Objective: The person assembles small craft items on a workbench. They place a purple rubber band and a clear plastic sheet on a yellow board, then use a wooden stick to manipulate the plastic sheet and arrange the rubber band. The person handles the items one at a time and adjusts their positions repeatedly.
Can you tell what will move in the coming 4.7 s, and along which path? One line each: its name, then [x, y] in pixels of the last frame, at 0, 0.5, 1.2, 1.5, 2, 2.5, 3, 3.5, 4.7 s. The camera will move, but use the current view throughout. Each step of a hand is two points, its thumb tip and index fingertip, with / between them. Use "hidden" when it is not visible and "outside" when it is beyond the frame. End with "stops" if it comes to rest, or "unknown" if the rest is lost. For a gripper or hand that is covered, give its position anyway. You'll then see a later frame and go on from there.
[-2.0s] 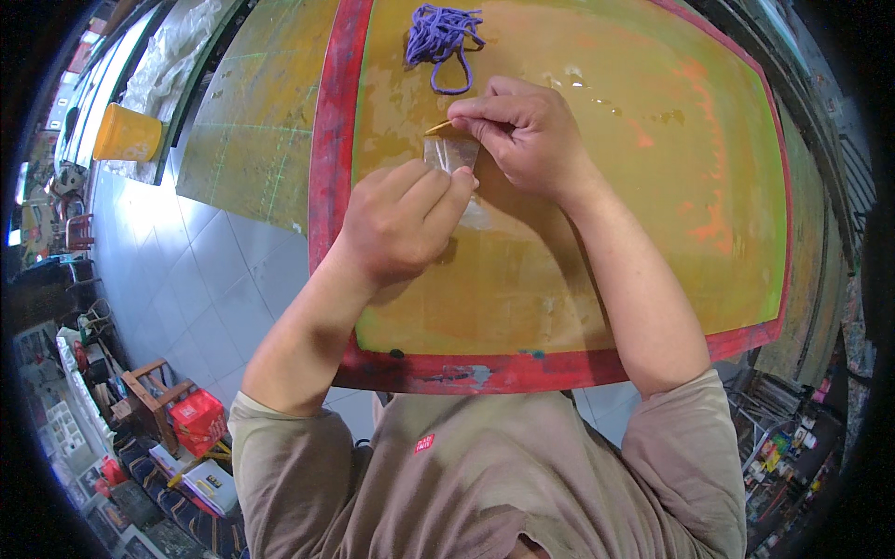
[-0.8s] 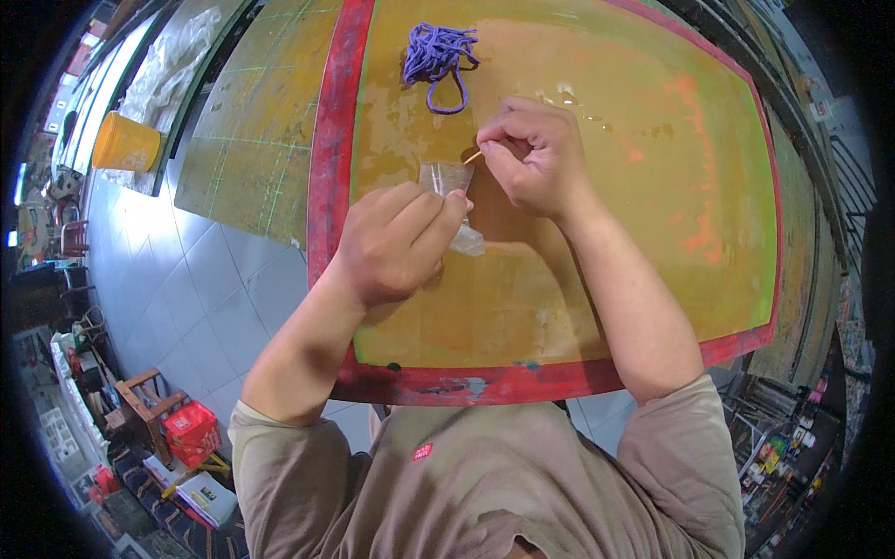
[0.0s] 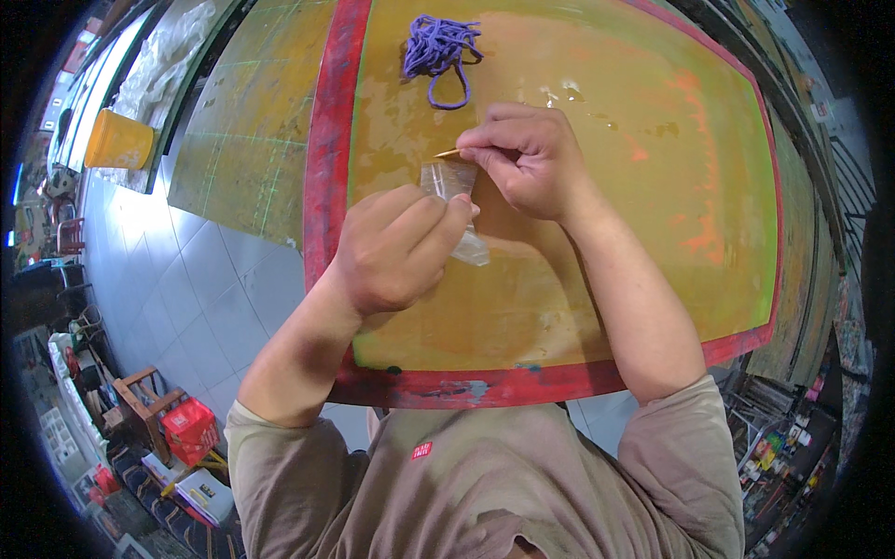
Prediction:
clear plastic strip: [450, 186] [446, 187] [445, 190] [443, 192] [438, 195] [440, 196] [440, 199] [440, 202] [443, 214]
small wooden stick: [449, 152] [455, 155] [444, 158] [433, 161] [483, 174] [447, 153] [443, 165] [430, 169] [474, 140]
left hand: [444, 236]/[466, 203] [445, 235]/[461, 205] [441, 244]/[462, 208] [435, 246]/[460, 210] [417, 244]/[447, 208] [415, 253]/[447, 209] [419, 254]/[451, 216] [417, 260]/[452, 217] [458, 232]/[458, 197]
right hand: [468, 153]/[468, 148] [472, 150]/[469, 145] [466, 155]/[459, 149] [458, 159]/[454, 152] [491, 151]/[488, 156] [464, 145]/[463, 140] [463, 161]/[460, 156] [458, 164]/[451, 161] [492, 132]/[487, 133]

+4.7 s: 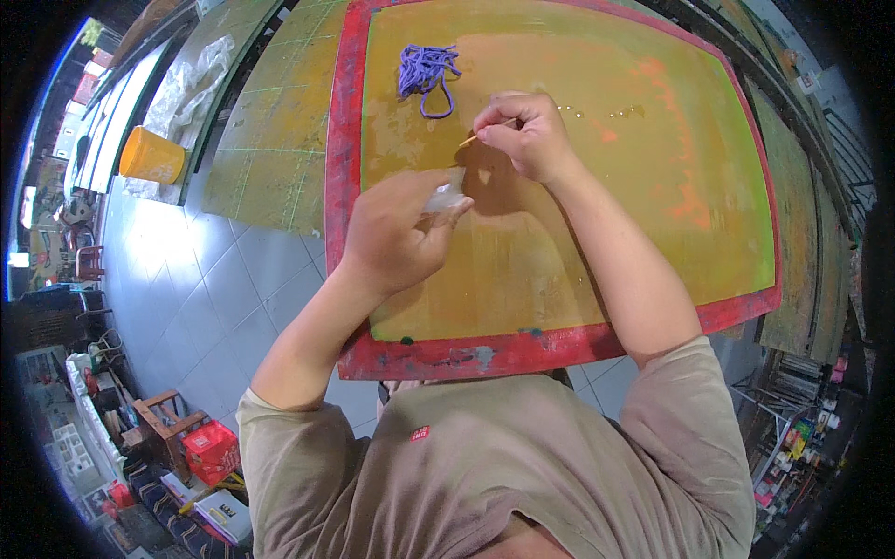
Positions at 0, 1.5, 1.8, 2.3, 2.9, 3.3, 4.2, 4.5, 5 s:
small wooden stick: [468, 140] [441, 138] [440, 144] [436, 170] [445, 169] [438, 175] [462, 162] [520, 88] [511, 88]
left hand: [458, 209]/[455, 180] [450, 208]/[443, 218] [456, 205]/[443, 220] [458, 211]/[441, 232] [462, 213]/[444, 235] [462, 214]/[448, 234] [445, 217]/[432, 236] [450, 215]/[447, 228] [454, 217]/[453, 224]
right hand: [482, 132]/[479, 133] [463, 127]/[460, 121] [458, 134]/[453, 129] [454, 160]/[445, 155] [457, 161]/[451, 158] [457, 164]/[449, 161] [471, 143]/[468, 142] [526, 88]/[534, 87] [520, 88]/[544, 90]

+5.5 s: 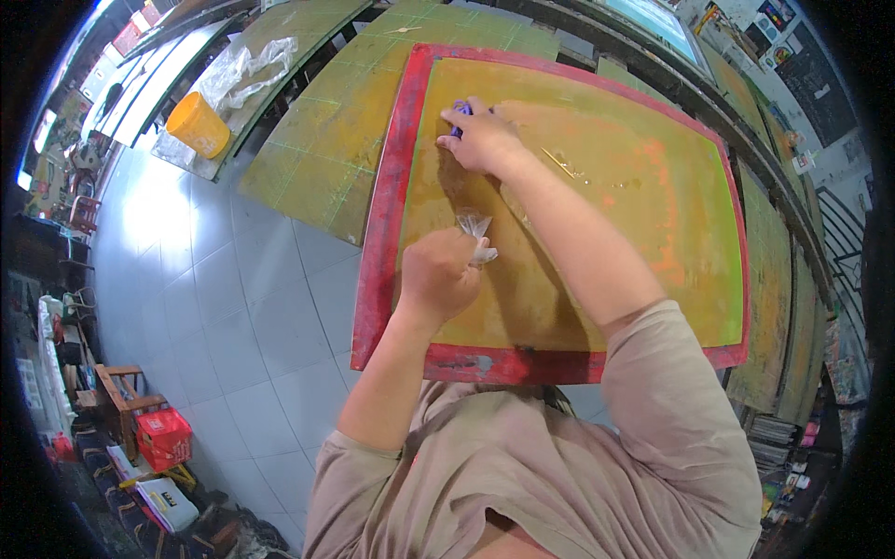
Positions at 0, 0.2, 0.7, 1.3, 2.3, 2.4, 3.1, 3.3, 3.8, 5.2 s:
purple cord bundle: [460, 116] [467, 137] [477, 134] [468, 162] [452, 208] [453, 211] [479, 143] stops
clear plastic strip: [475, 229] [473, 230] [470, 231] [475, 231] [478, 241] [479, 237] [459, 223] [456, 224] [466, 242] [472, 233]
small wooden stick: [558, 162] [558, 162] [558, 162] [558, 162] [558, 162] [558, 162] [543, 165] [498, 165] [488, 180] [492, 210]
left hand: [477, 251]/[474, 253] [477, 250]/[475, 253] [471, 249]/[469, 250] [469, 264]/[480, 254] [480, 261]/[478, 264] [481, 257]/[476, 262] [461, 234]/[449, 228] [451, 231]/[446, 220] [459, 247]/[474, 233] [460, 254]/[477, 238]
right hand: [449, 136]/[453, 111] [464, 133]/[453, 111] [478, 131]/[441, 101] [471, 152]/[460, 165] [477, 210]/[457, 206] [471, 203]/[452, 197] [556, 168]/[555, 166] [516, 172]/[511, 171] [500, 181]/[495, 178] [500, 214]/[495, 211]

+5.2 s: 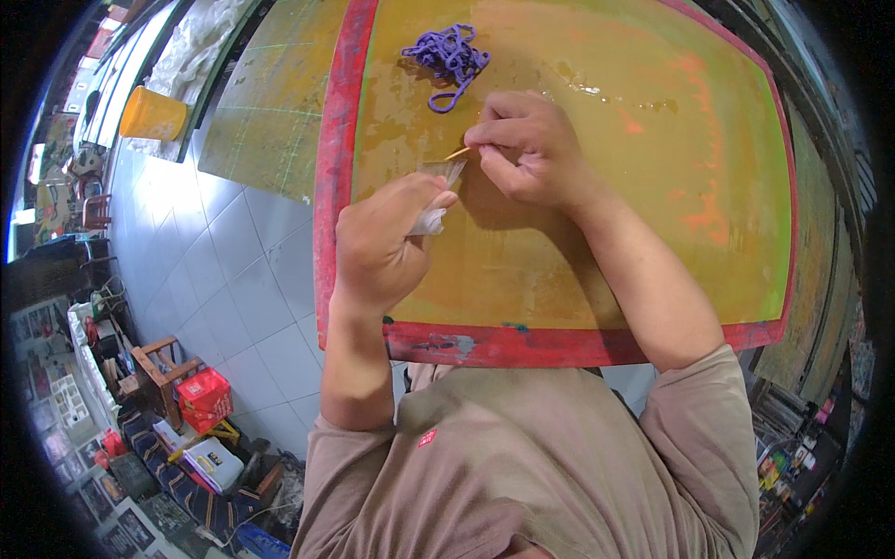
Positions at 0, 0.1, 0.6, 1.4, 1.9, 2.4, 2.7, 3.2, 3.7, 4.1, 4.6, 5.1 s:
clear plastic strip: [441, 182] [440, 183] [437, 186] [434, 190] [434, 192] [432, 198] [432, 203] [431, 208] [433, 209] [431, 216] [424, 224] [412, 240]
small wooden stick: [457, 154] [462, 157] [461, 154] [459, 158] [457, 163] [447, 169] [454, 169] [460, 104] [471, 170] [477, 180] [478, 188] [444, 201]
left hand: [427, 211]/[445, 190] [429, 211]/[444, 192] [431, 220]/[446, 205] [446, 224]/[442, 214] [449, 231]/[442, 220] [453, 239]/[444, 228] [452, 247]/[441, 235] [447, 251]/[441, 236] [448, 255]/[445, 243] [444, 283]/[442, 259] [445, 313]/[448, 274] [439, 319]/[448, 286]
right hand: [484, 150]/[476, 146] [487, 151]/[481, 147] [489, 151]/[481, 147] [488, 153]/[479, 151] [488, 155]/[477, 154] [484, 160]/[473, 159] [485, 163]/[473, 161] [491, 112]/[481, 104] [504, 165]/[497, 161] [512, 176]/[502, 172] [515, 188]/[504, 181] [485, 203]/[470, 197]

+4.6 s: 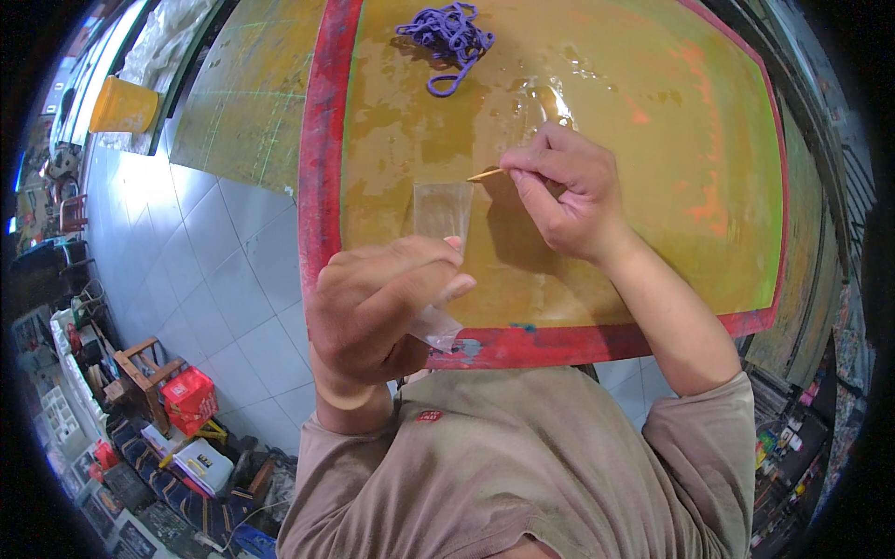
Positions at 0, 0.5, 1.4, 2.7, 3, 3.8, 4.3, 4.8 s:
purple cord bundle: [446, 38] [446, 38] [446, 38] [429, 155] [488, 98] hidden hidden [95, 69]
clear plastic strip: [442, 218] [433, 235] [431, 243] [441, 242] [448, 250] [421, 301] stops
small wooden stick: [485, 175] [448, 188] [472, 190] [572, 81] stops
left hand: [460, 316]/[463, 273] [452, 322]/[463, 287] [457, 320]/[463, 300] [451, 321]/[465, 295] [495, 362]/[469, 300] [312, 413]/[249, 358] [158, 377]/[147, 363] [117, 294]/[114, 285]
right hand: [522, 175]/[511, 168] [489, 191]/[473, 184] [513, 186]/[499, 178] [466, 155]/[441, 150] [521, 105]/[492, 76] unknown

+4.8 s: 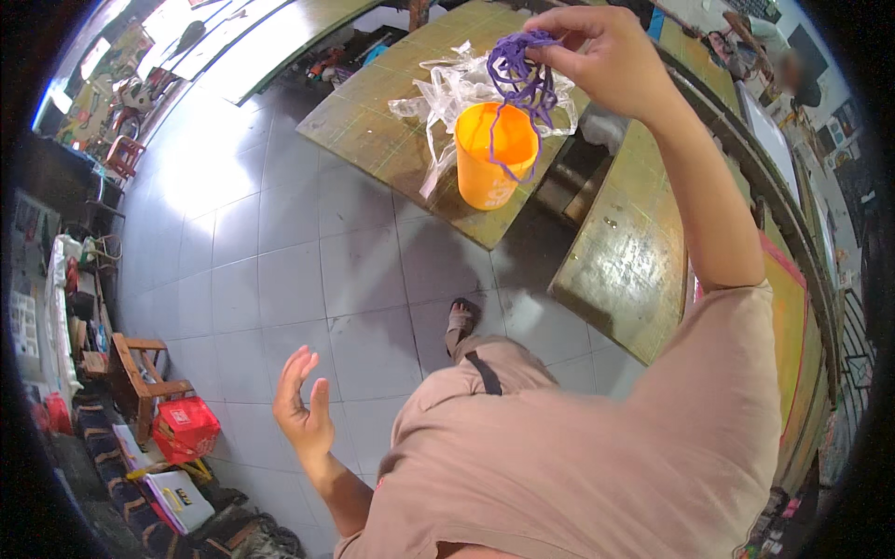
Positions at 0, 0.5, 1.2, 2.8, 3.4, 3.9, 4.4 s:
purple cord bundle: [520, 74] [493, 170] [489, 123] hidden [750, 381] [717, 367] [708, 382]
yellow plastic cup: [494, 155] [494, 155] [494, 155] [665, 279] [661, 278] [677, 301] [677, 301]
left hand: [323, 378]/[307, 356] [350, 233]/[343, 218] [374, 170]/[374, 148] [666, 311]/[663, 246] [651, 320]/[646, 235] [672, 410]/[666, 366] [697, 429]/[686, 405]
right hand: [538, 61]/[524, 48] [512, 163]/[504, 158] [534, 124]/[527, 114] unknown

